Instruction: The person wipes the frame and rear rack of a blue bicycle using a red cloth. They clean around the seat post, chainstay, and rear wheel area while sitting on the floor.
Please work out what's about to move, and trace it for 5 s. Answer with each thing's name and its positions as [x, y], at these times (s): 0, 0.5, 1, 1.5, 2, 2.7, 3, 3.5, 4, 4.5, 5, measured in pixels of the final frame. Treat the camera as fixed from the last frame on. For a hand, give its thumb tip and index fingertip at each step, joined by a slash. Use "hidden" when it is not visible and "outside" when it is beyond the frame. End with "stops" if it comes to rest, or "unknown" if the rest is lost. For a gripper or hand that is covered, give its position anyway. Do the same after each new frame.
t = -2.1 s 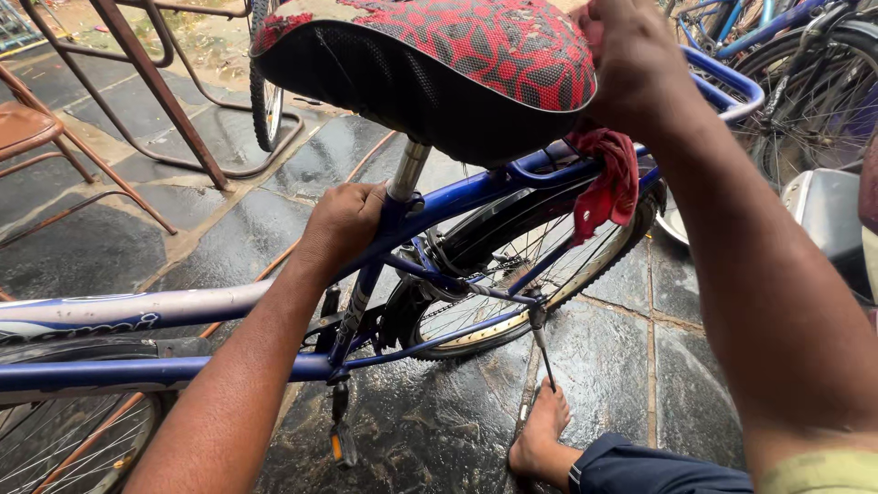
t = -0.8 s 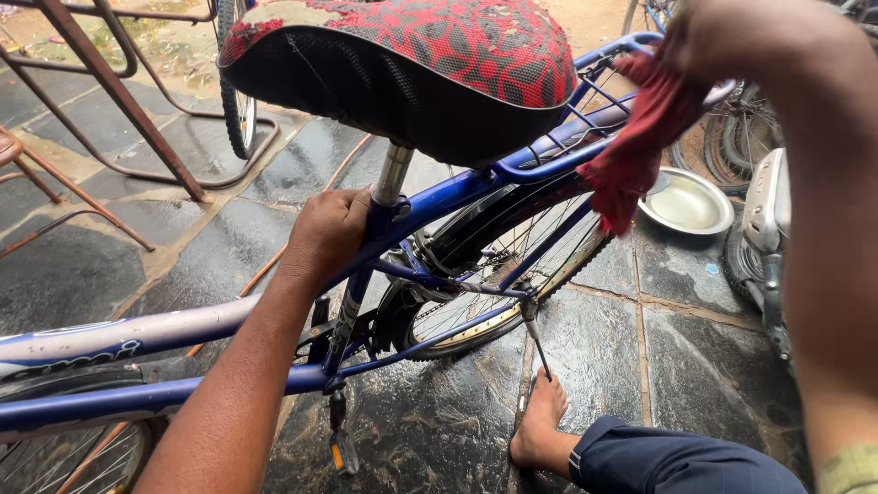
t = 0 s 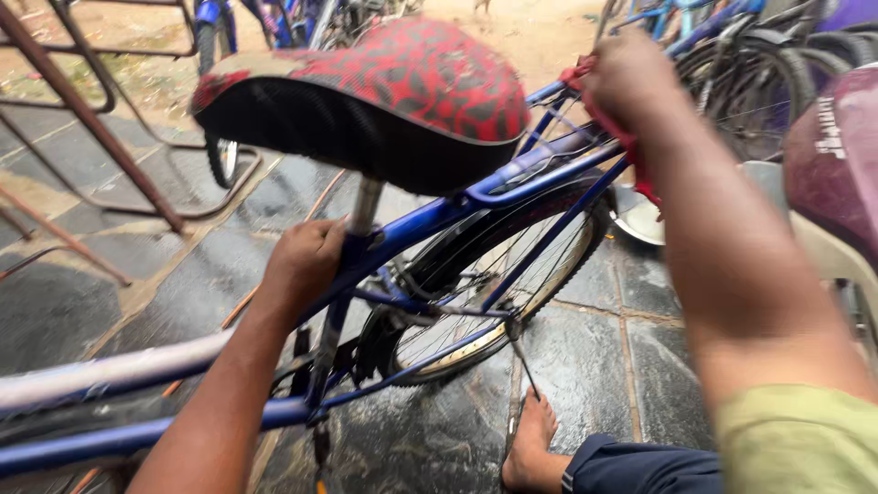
red cloth: [617, 126] [624, 137] [624, 133] [584, 192] [589, 242] [542, 292] [469, 334] [525, 309] [476, 325] [500, 325] [478, 335]
left hand: [342, 218]/[347, 236] [337, 214]/[342, 246] [335, 210]/[336, 243] [330, 206]/[332, 235] [332, 202]/[333, 231] [325, 201]/[323, 225] stops
right hand: [595, 80]/[607, 74] [643, 101]/[653, 99] [663, 134]/[666, 143] [554, 197]/[599, 197] [604, 210]/[621, 211] [537, 289]/[550, 284] [486, 320]/[489, 306] [503, 323]/[508, 316] [485, 320]/[493, 318] [495, 335]/[507, 318] [475, 336]/[492, 314]

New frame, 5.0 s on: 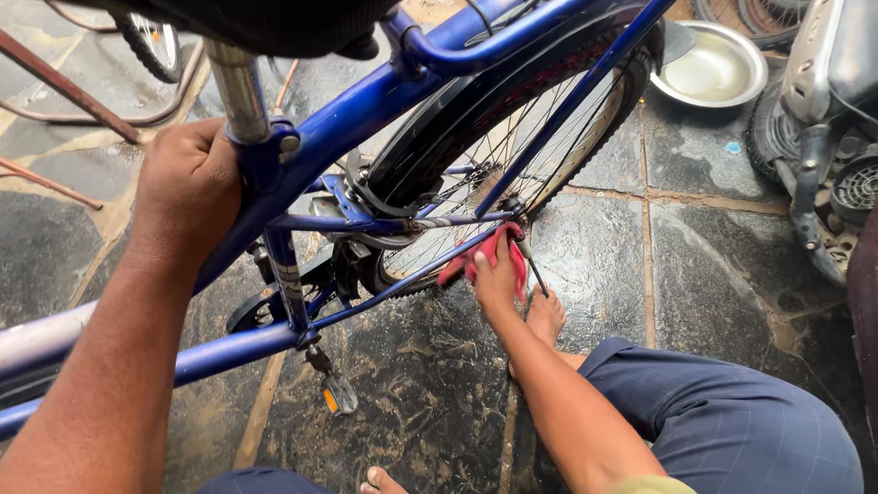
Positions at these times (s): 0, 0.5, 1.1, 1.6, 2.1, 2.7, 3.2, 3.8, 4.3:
red cloth: [487, 258] [511, 248] [519, 247] [454, 255] [516, 240] [498, 223] [474, 240] [402, 231] [425, 219]
left hand: [244, 114]/[259, 165] [246, 111]/[256, 160] [243, 113]/[269, 148] [255, 117]/[275, 145] [258, 112]/[267, 152] [253, 111]/[273, 150] [260, 122]/[277, 155] [265, 115]/[272, 141] [268, 121]/[282, 151]
right hand: [484, 259]/[502, 234] [503, 255]/[521, 232] [530, 248]/[529, 239] [445, 274]/[429, 261] [491, 239]/[508, 215] [484, 239]/[483, 217] [460, 248]/[462, 213] [391, 255]/[380, 207] [405, 223]/[424, 211]

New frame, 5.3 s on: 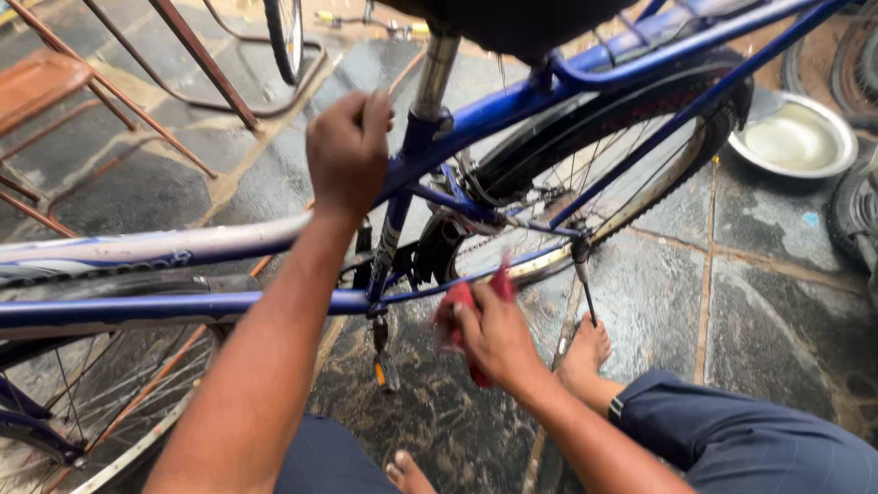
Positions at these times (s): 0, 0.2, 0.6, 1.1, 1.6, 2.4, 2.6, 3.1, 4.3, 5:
red cloth: [469, 313] [438, 335] [472, 357] [475, 392] [535, 340] [520, 352] [508, 407] [422, 301] [466, 228] [464, 229]
left hand: [381, 90]/[391, 118] [419, 269]/[403, 244] [458, 366]/[447, 340] [482, 385]/[486, 345] [461, 361]/[469, 337] [478, 370]/[509, 340] [477, 386]/[504, 357] [426, 285]/[428, 250] [500, 195]/[500, 171] [490, 174]/[492, 159]
right hand: [460, 306]/[468, 294] [470, 321]/[467, 302] [515, 325]/[534, 318] [508, 356]/[494, 337] [561, 298]/[526, 263] [563, 268]/[566, 250] [559, 280]/[554, 266] [623, 187]/[645, 168] [645, 32]/[636, 61] [650, 37]/[649, 77]

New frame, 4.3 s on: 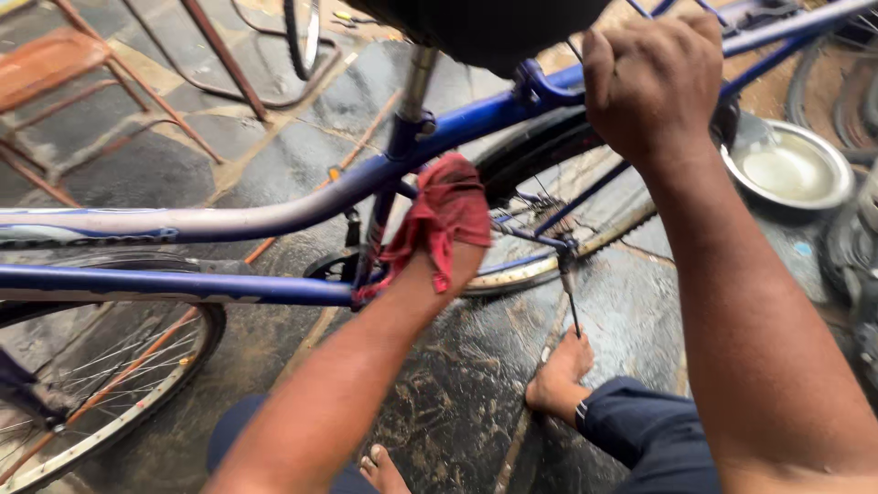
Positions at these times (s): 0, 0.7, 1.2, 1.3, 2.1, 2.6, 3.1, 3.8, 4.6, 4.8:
red cloth: [442, 217] [446, 222] [455, 218] [456, 226] [459, 212] [454, 220] [458, 229] [472, 215] [468, 219] [455, 236]
left hand: [475, 188]/[477, 166] [473, 171]/[476, 157] [479, 164]/[482, 153] [483, 169]/[484, 158] [484, 147]/[484, 137] [476, 148]/[474, 136] [484, 182]/[484, 169] [496, 158]/[502, 149] [483, 164]/[489, 154] [474, 194]/[481, 184]
right hand: [608, 44]/[604, 71] [615, 50]/[618, 88] [622, 56]/[625, 85] [623, 57]/[624, 82] [627, 46]/[629, 82] [631, 57]/[629, 85] stops

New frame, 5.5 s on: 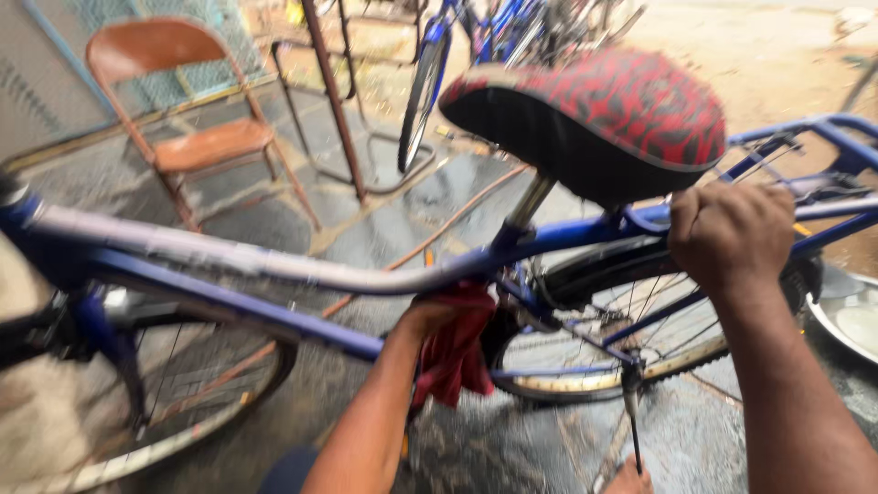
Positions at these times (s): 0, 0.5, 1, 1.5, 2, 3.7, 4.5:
red cloth: [456, 340] [448, 341] [450, 325] [451, 326] [454, 298] [489, 345] [550, 332]
left hand: [453, 271]/[464, 265] [481, 312]/[487, 292] [472, 299]/[475, 277] [479, 293]/[470, 285] [502, 269]/[496, 238] [509, 385]/[517, 367] [444, 254]/[417, 273]
right hand: [693, 192]/[697, 222] [684, 191]/[698, 232] [683, 192]/[697, 218] [691, 191]/[704, 222] [706, 193]/[694, 210] [534, 419]/[553, 364] [534, 282]/[529, 270]

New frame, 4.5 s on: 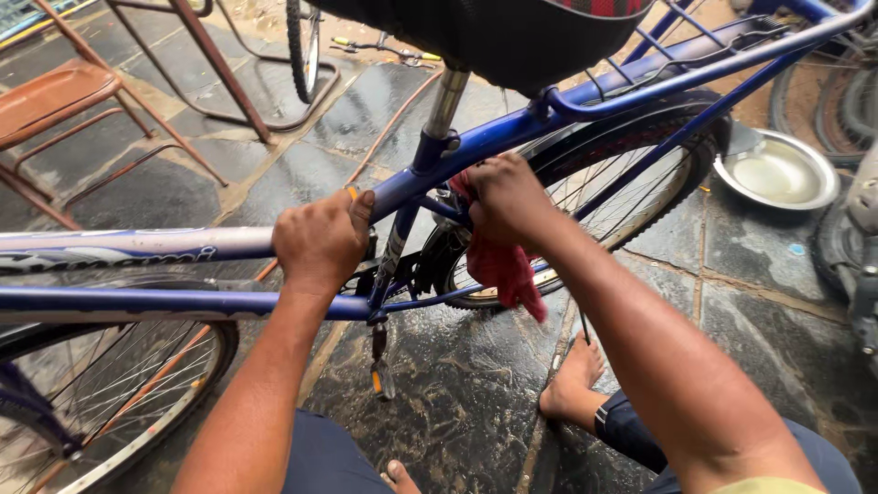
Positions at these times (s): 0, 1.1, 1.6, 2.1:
red cloth: [499, 254] [510, 232] stops
right hand: [474, 205]/[467, 194] [458, 190]/[467, 187] [462, 188]/[467, 177] [450, 191]/[478, 178]

